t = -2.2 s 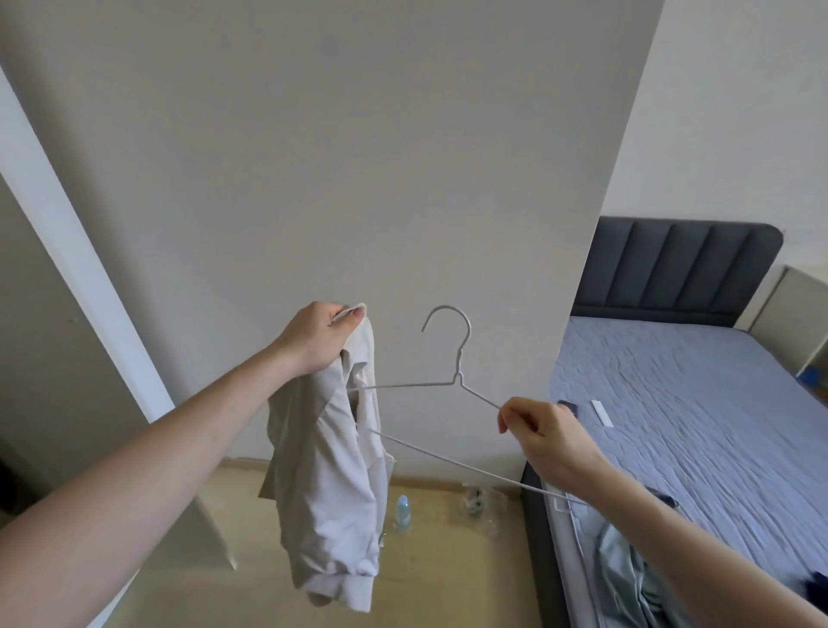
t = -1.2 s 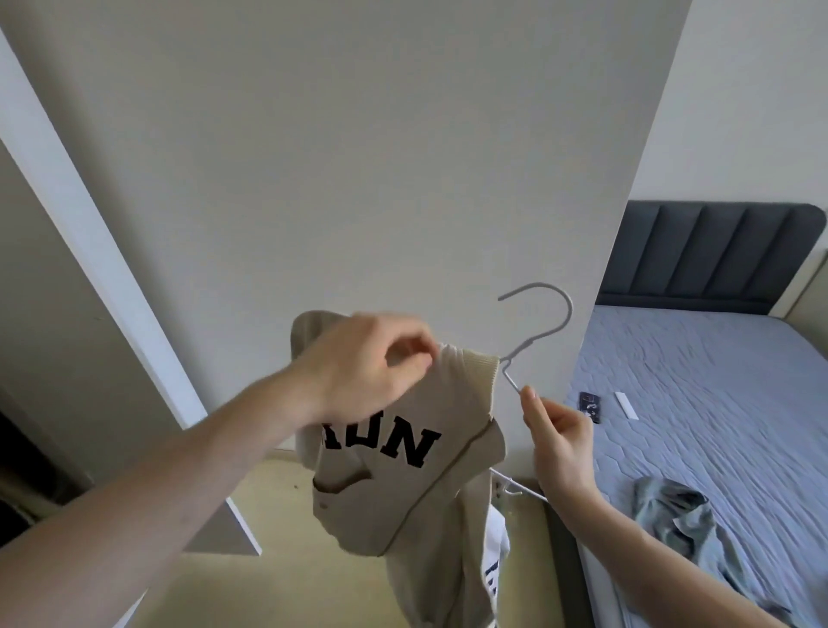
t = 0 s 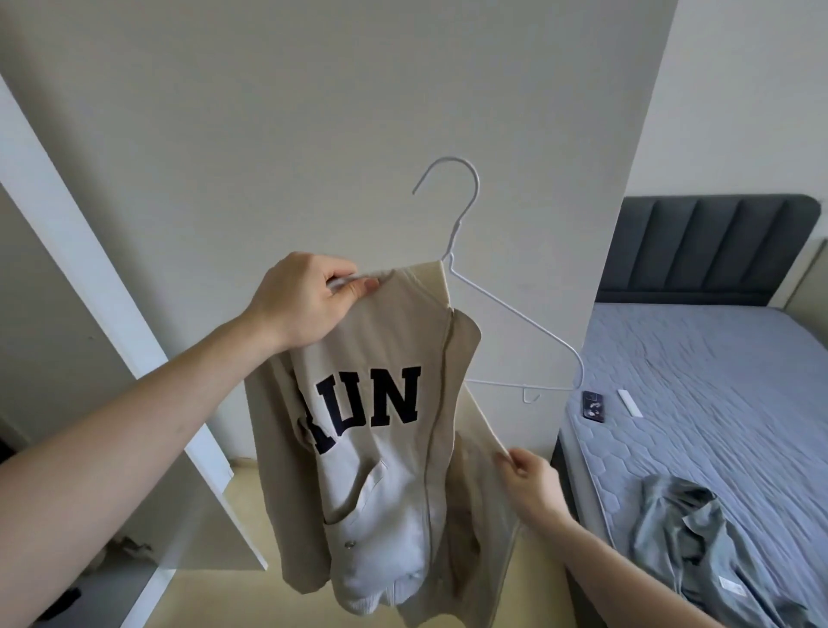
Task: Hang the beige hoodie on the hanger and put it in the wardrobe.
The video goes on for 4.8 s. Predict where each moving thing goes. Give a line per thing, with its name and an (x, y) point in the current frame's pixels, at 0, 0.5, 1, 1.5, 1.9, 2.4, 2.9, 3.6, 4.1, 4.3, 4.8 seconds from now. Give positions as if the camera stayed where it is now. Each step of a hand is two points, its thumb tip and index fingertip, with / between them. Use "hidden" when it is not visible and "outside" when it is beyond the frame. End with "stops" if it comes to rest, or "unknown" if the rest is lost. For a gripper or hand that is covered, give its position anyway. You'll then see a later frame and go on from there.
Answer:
beige hoodie with black lettering: (382, 447) (408, 453) (429, 425) (436, 432) (422, 433) (322, 482) (83, 627) outside outside outside outside
white wire hanger: (442, 298) (403, 349) (406, 276) (447, 299) (426, 306) (289, 360) outside outside outside outside outside
left hand: (374, 277)/(329, 294) (340, 325)/(293, 333) (355, 282)/(309, 319) (376, 296)/(322, 328) (351, 314)/(298, 343) (215, 394)/(197, 386) outside outside outside outside outside
right hand: (500, 456)/(504, 477) (561, 308)/(555, 313) (420, 388)/(445, 408) (471, 412)/(462, 404) (499, 339)/(542, 346) (373, 382)/(417, 393) (110, 514)/(135, 532) outside outside outside outside

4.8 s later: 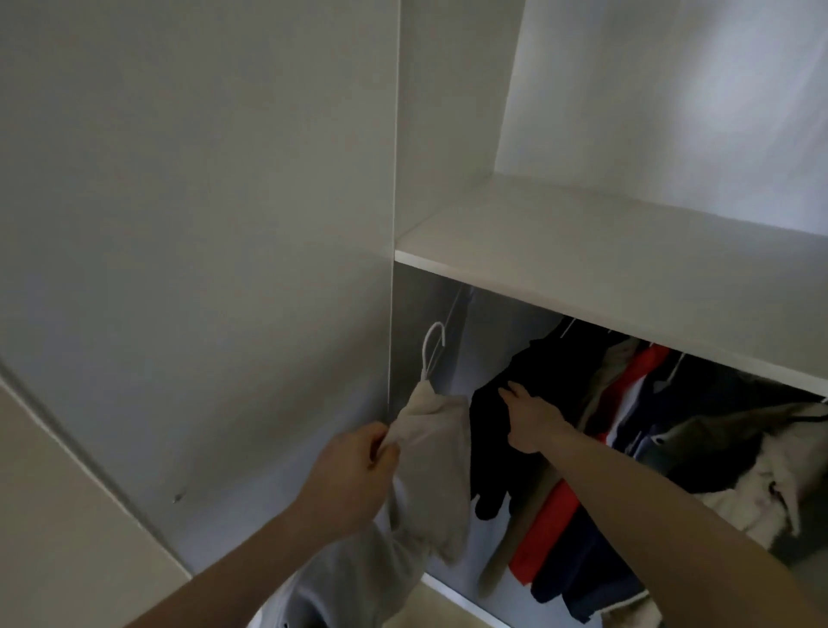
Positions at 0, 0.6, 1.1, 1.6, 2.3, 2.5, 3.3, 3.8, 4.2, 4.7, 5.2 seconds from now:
beige hoodie with black lettering: (395, 518) (410, 513) (454, 484) (472, 447) (472, 443) (476, 451) (473, 428) stops
white wire hanger: (424, 386) (440, 373) (489, 348) hidden hidden hidden hidden hidden hidden hidden hidden
white wire hanger: (446, 324) (446, 324) (446, 324) (446, 324) (446, 324) (446, 324) (466, 329) (478, 333) (471, 373) (447, 515) outside
left hand: (395, 438)/(386, 459) (411, 418)/(407, 435) (470, 384)/(466, 399) (498, 345)/(498, 356) (529, 333)/(528, 342) (536, 336)/(534, 347) (447, 354)/(437, 332) (449, 351)/(454, 348) (428, 453)/(439, 442) (408, 627)/(413, 625) outside
right hand: (511, 430)/(501, 380) (557, 432)/(557, 430) (581, 434)/(576, 438) (595, 435)/(587, 432) (583, 430)/(570, 424) (579, 439)/(562, 431) (553, 427)/(537, 416) (582, 452)/(561, 444) (563, 516)/(544, 501) outside outside

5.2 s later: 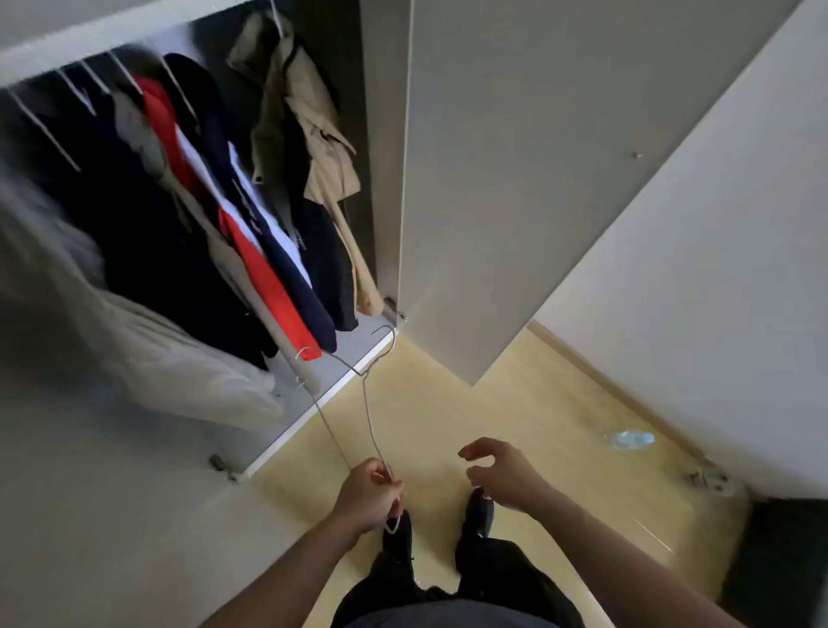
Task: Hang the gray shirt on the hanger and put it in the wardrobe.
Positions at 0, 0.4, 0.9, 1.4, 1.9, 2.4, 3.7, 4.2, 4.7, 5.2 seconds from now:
white wire hanger: (352, 408) (595, 472) outside outside outside outside outside outside outside hidden
left hand: (396, 489)/(388, 489) (501, 542)/(514, 546) outside outside outside outside outside outside outside unknown
right hand: (474, 471)/(461, 457) (590, 567)/(580, 545) outside outside outside outside outside outside outside unknown

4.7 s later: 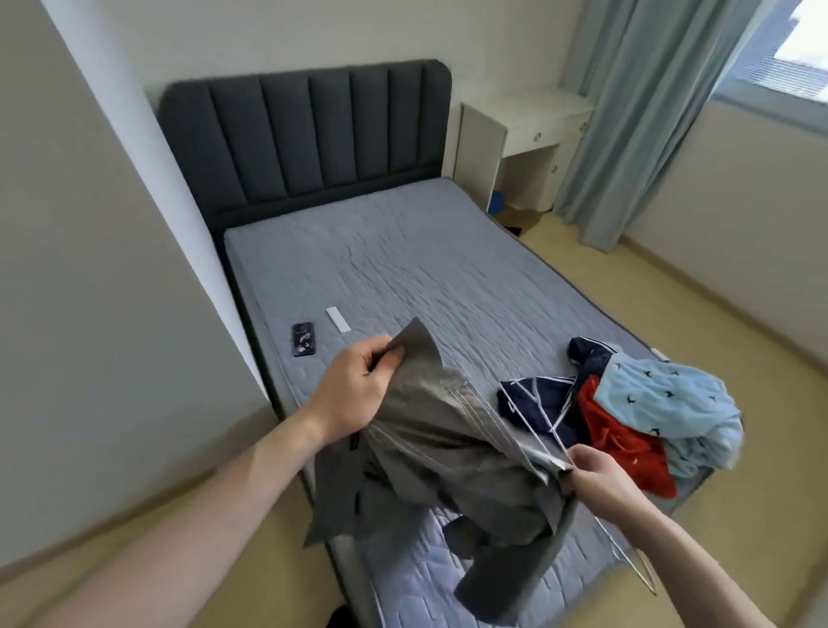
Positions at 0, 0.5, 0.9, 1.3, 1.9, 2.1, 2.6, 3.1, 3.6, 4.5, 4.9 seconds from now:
white wire hanger: (563, 460) (511, 451) (439, 365) (267, 346) (48, 448) outside (102, 503) (277, 537) outside outside outside
gray button-up shirt: (440, 460) (432, 496) (320, 508) (237, 566) outside outside (221, 615) (182, 627) outside outside outside
left hand: (400, 344)/(398, 370) (467, 356)/(459, 400) (182, 420)/(122, 474) outside outside outside outside outside outside unknown
right hand: (570, 486)/(567, 481) (465, 477)/(471, 426) (435, 410)/(447, 412) (280, 423)/(338, 443) outside/(166, 534) outside (165, 550)/(172, 606) (272, 545)/(303, 587) outside outside outside

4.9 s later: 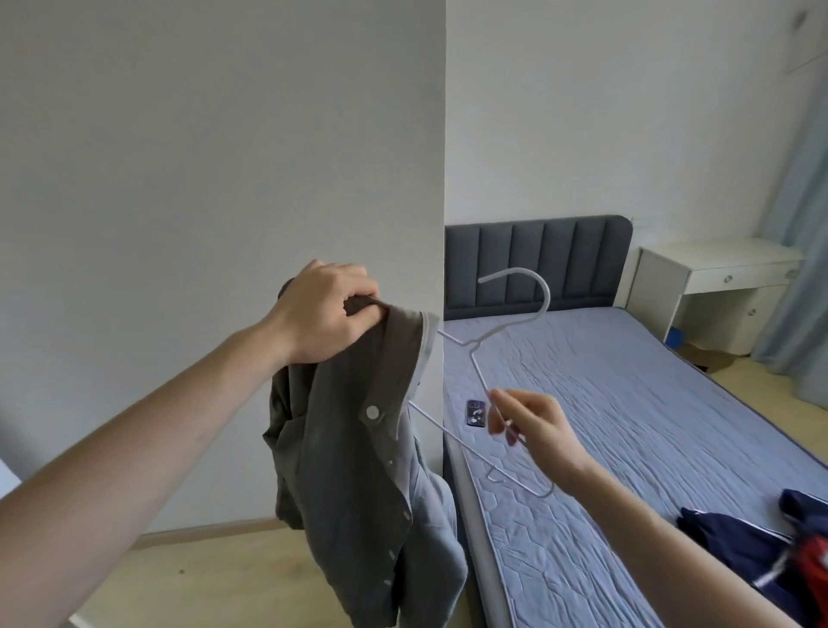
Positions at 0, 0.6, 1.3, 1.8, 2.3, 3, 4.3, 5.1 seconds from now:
white wire hanger: (459, 378) (436, 377) (395, 353) (433, 334) (415, 313) (279, 383) outside hidden
gray button-up shirt: (369, 466) (356, 458) (377, 450) (420, 444) (420, 440) (344, 488) outside outside
left hand: (378, 306)/(364, 315) (351, 287)/(336, 301) (303, 316)/(282, 338) (356, 325)/(336, 347) (328, 321)/(319, 345) (189, 405)/(204, 426) outside unknown
right hand: (491, 386)/(495, 427) (392, 476)/(396, 473) (485, 314)/(487, 328) (406, 391)/(423, 407) (438, 398)/(428, 370) (404, 374)/(414, 388) outside outside

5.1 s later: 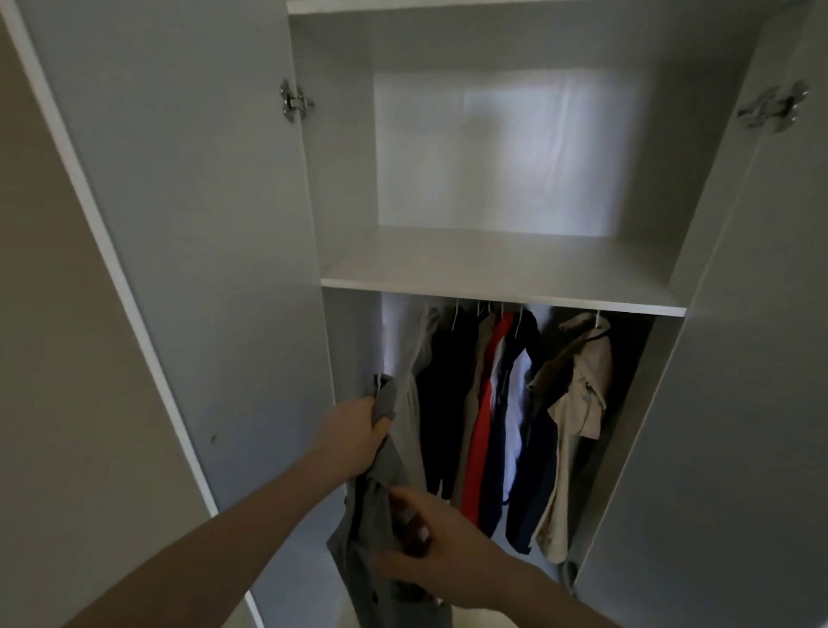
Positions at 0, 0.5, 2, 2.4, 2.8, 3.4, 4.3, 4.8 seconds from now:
white wire hanger: (383, 375) (352, 363) hidden hidden hidden hidden hidden hidden
gray button-up shirt: (375, 518) (341, 449) (379, 380) (375, 369) (381, 372) (381, 367) (381, 375) (401, 338)
left hand: (384, 412)/(375, 424) (345, 389)/(342, 392) (386, 323)/(387, 324) (388, 322)/(390, 331) (391, 344)/(391, 347) (389, 319)/(393, 323) (398, 335)/(392, 327) (406, 392)/(403, 375)
right hand: (367, 551)/(366, 495) (408, 432)/(410, 409) (433, 367)/(423, 366) (427, 366)/(419, 368) (427, 365)/(418, 367) (421, 368)/(416, 371) (425, 371)/(417, 372) (452, 393)/(448, 379)

